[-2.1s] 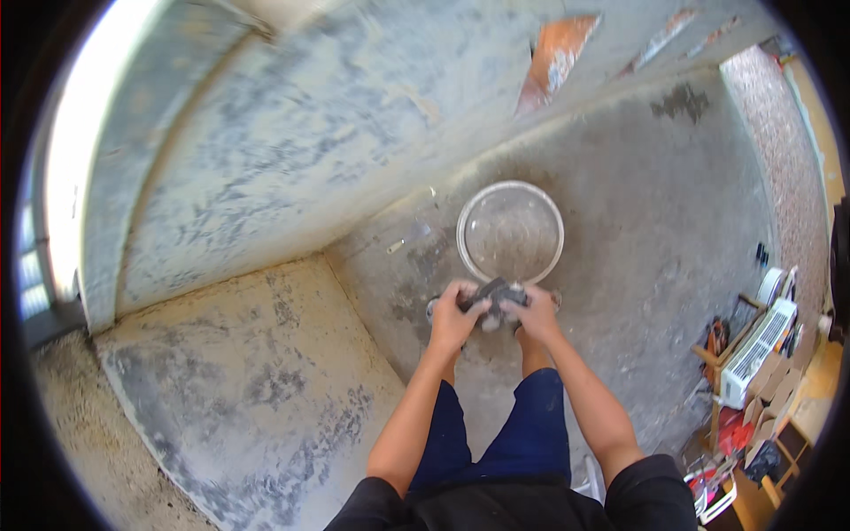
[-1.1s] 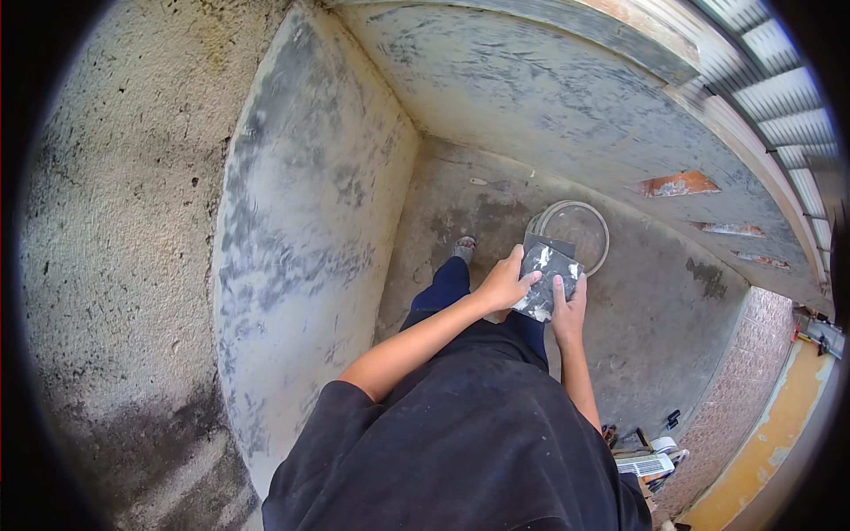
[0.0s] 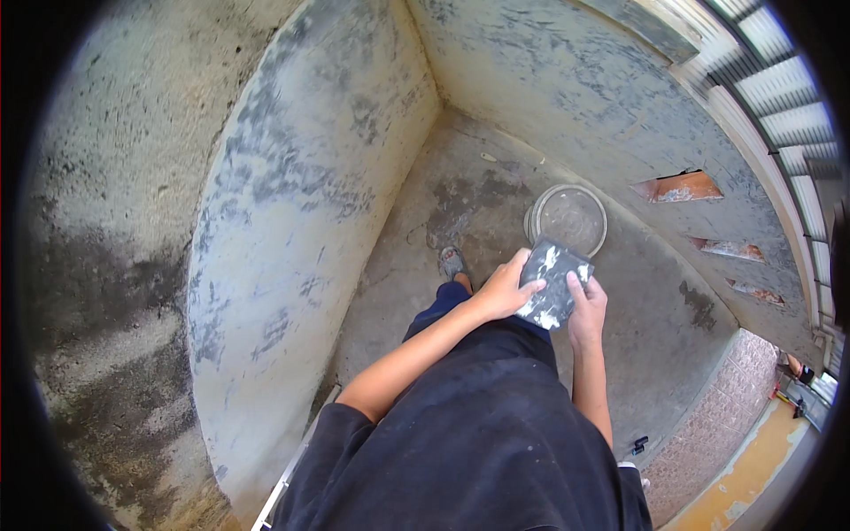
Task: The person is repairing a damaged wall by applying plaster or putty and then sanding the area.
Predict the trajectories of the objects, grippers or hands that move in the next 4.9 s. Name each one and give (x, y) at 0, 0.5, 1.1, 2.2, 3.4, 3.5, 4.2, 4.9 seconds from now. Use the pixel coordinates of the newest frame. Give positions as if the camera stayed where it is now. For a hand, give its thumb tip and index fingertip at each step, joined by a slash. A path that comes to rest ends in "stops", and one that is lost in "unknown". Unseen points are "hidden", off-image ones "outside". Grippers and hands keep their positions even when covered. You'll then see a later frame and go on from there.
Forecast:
dark putty-smeared scraper plates: (552, 284) (527, 283) (580, 303) (603, 324) (658, 385) (666, 379) (685, 380) (645, 419)
left hand: (544, 282)/(536, 261) (520, 287)/(513, 262) (573, 312)/(575, 283) (598, 321)/(608, 302) (652, 384)/(659, 367) (661, 380)/(667, 363) (686, 380)/(690, 369) (641, 425)/(643, 420)
right hand: (570, 275)/(567, 266) (545, 270)/(550, 247) (597, 306)/(621, 280) (608, 330)/(633, 332) (672, 394)/(681, 384) (680, 389)/(686, 381) (677, 405)/(667, 396) (614, 425)/(608, 423)

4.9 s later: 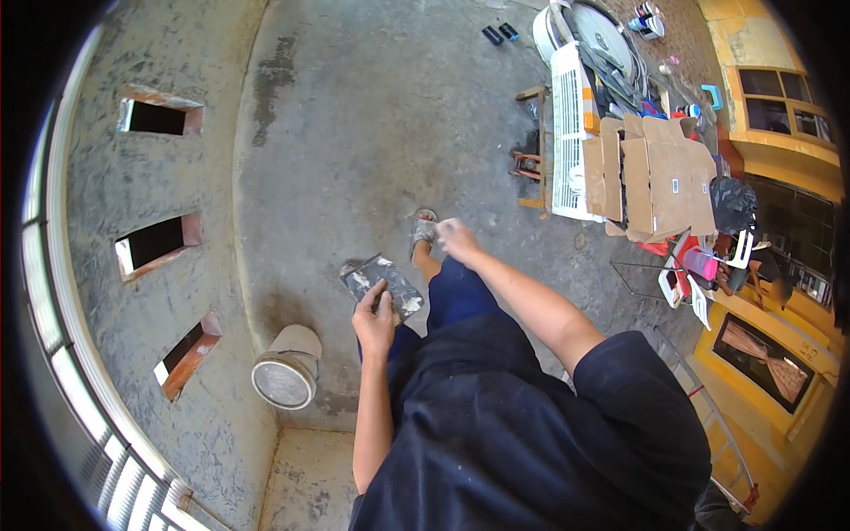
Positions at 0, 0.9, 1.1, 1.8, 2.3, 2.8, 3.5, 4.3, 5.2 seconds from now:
dark putty-smeared scraper plates: (382, 287) (573, 188) (588, 183) (546, 246) (493, 324) (441, 352) (440, 365) (439, 434) (397, 487)
white cloth rag: (576, 179) (579, 214) (582, 213) (577, 224) (549, 257) (434, 305) (439, 279) (378, 384) (358, 401)
left hand: (392, 292)/(388, 279) (572, 189)/(571, 187) (585, 185)/(584, 182) (548, 248)/(546, 239) (493, 326)/(493, 315) (444, 353)/(440, 339) (446, 371)/(436, 361) (440, 435)/(440, 434) (400, 490)/(403, 487)
right hand: (447, 223)/(451, 224) (615, 213)/(603, 212) (617, 209)/(606, 206) (617, 201)/(615, 201) (602, 197)/(594, 209) (593, 205)/(592, 218) (433, 288)/(428, 288) (374, 443)/(362, 436) (329, 376)/(325, 365)

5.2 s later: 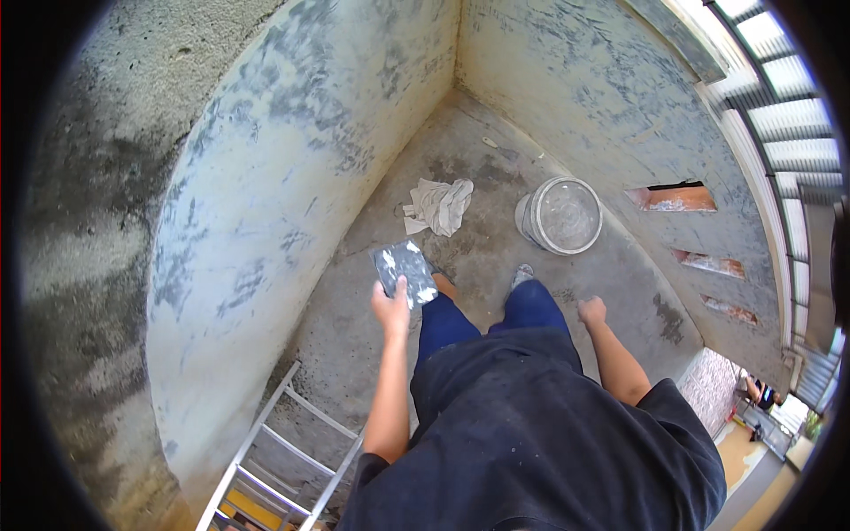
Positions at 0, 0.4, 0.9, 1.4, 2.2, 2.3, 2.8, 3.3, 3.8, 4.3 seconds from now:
dark putty-smeared scraper plates: (405, 273) (332, 173) (395, 176) (408, 215) (392, 242) (393, 242) (397, 236) (400, 227) (405, 225) (401, 219)
white cloth rag: (438, 207) (438, 207) (438, 207) (438, 207) (481, 171) (459, 182) (448, 180) (424, 198) (493, 166) (436, 267)
left hand: (401, 278)/(396, 280) (325, 177)/(307, 178) (390, 177)/(376, 181) (402, 214)/(394, 218) (391, 241)/(382, 246) (391, 242)/(382, 247) (396, 236)/(388, 241) (402, 228)/(394, 232) (401, 226)/(394, 230) (400, 220)/(393, 225)
right hand: (581, 304)/(587, 305) (554, 301)/(558, 305) (508, 215)/(512, 209) (469, 233)/(470, 214) (462, 180)/(459, 170) (442, 197)/(443, 191) (465, 194)/(456, 185) (429, 220)/(431, 218) (486, 163)/(491, 156) (443, 276)/(436, 275)

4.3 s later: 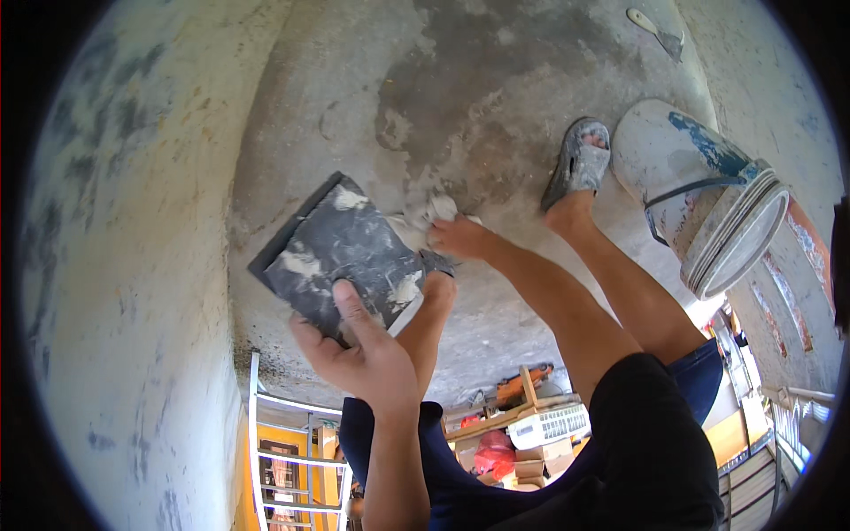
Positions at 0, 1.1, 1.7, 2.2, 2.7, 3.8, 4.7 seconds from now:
dark putty-smeared scraper plates: (340, 262) (352, 278) (335, 290) (394, 258) (383, 277) (380, 260) (465, 327)
white cloth rag: (432, 219) (515, 61) (512, 116) (425, 133) (696, 24) (586, 79) (774, 333)
left hand: (338, 289)/(316, 286) (352, 305)/(333, 299) (333, 316)/(321, 311) (393, 289)/(363, 277) (376, 314)/(357, 292) (371, 276)/(363, 278) (457, 344)/(429, 332)
right hand: (447, 236)/(433, 231) (512, 84)/(511, 64) (523, 130)/(522, 110) (396, 180)/(383, 180) (698, 46)/(692, 24) (608, 76)/(630, 79) (767, 367)/(774, 366)

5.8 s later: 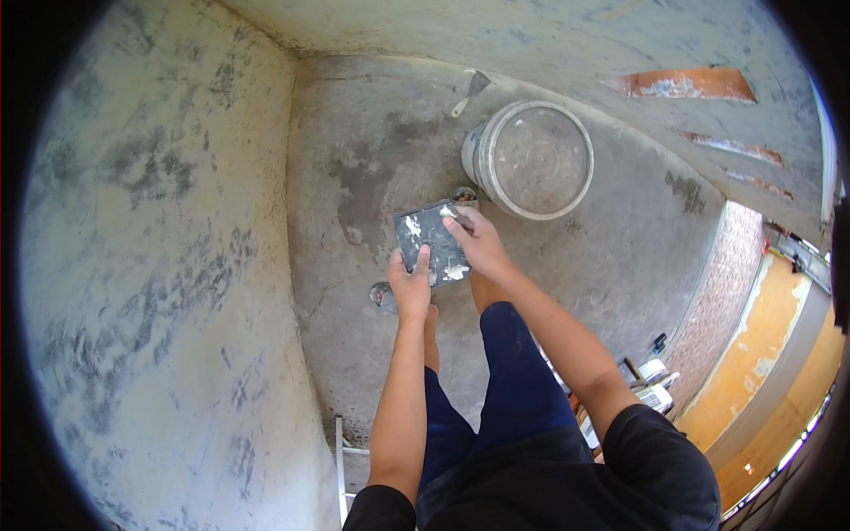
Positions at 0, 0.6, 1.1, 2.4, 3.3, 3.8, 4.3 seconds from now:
dark putty-smeared scraper plates: (433, 242) (403, 209) (389, 239) (407, 215) (394, 231) (405, 212) (405, 204)
left hand: (423, 246)/(419, 244) (378, 201)/(388, 203) (354, 224)/(370, 229) (381, 210)/(370, 201) (375, 241)/(365, 245) (385, 222)/(375, 224) (388, 219)/(385, 226)
right hand: (448, 219)/(447, 219) (416, 180)/(422, 172) (395, 210)/(399, 200) (407, 186)/(418, 187) (494, 181)/(486, 164) (506, 141)/(504, 114) (497, 140)/(523, 104)

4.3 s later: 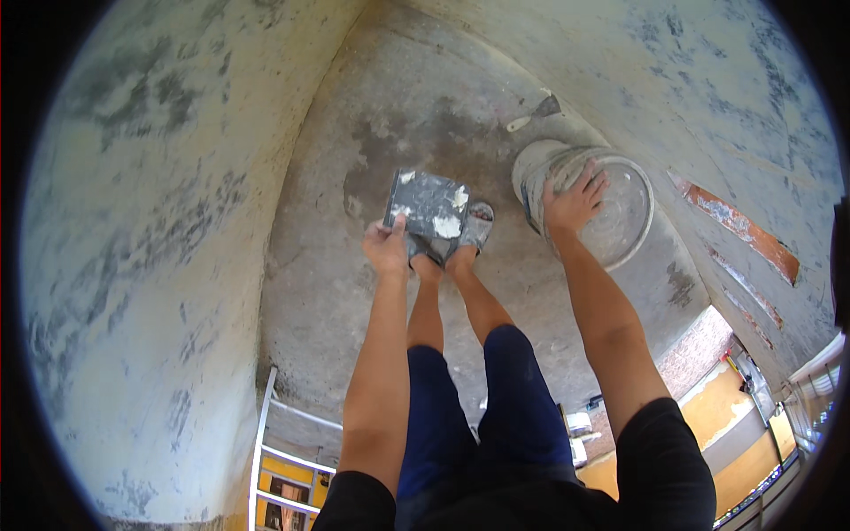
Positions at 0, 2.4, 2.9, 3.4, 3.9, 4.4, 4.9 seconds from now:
dark putty-smeared scraper plates: (428, 204) (369, 146) (368, 141) (369, 145) (385, 96) (362, 106) (317, 111)
left hand: (404, 213)/(397, 219) (353, 135)/(350, 138) (352, 133)/(347, 135) (351, 145)/(344, 144) (327, 210)/(312, 213) (343, 182)/(326, 176) (344, 182)/(326, 177)
right hand: (551, 180)/(595, 160) (571, 149)/(590, 136) (459, 83)/(452, 73) (365, 142)/(370, 128) (386, 94)/(394, 93) (368, 100)/(380, 93) (330, 99)/(333, 103)

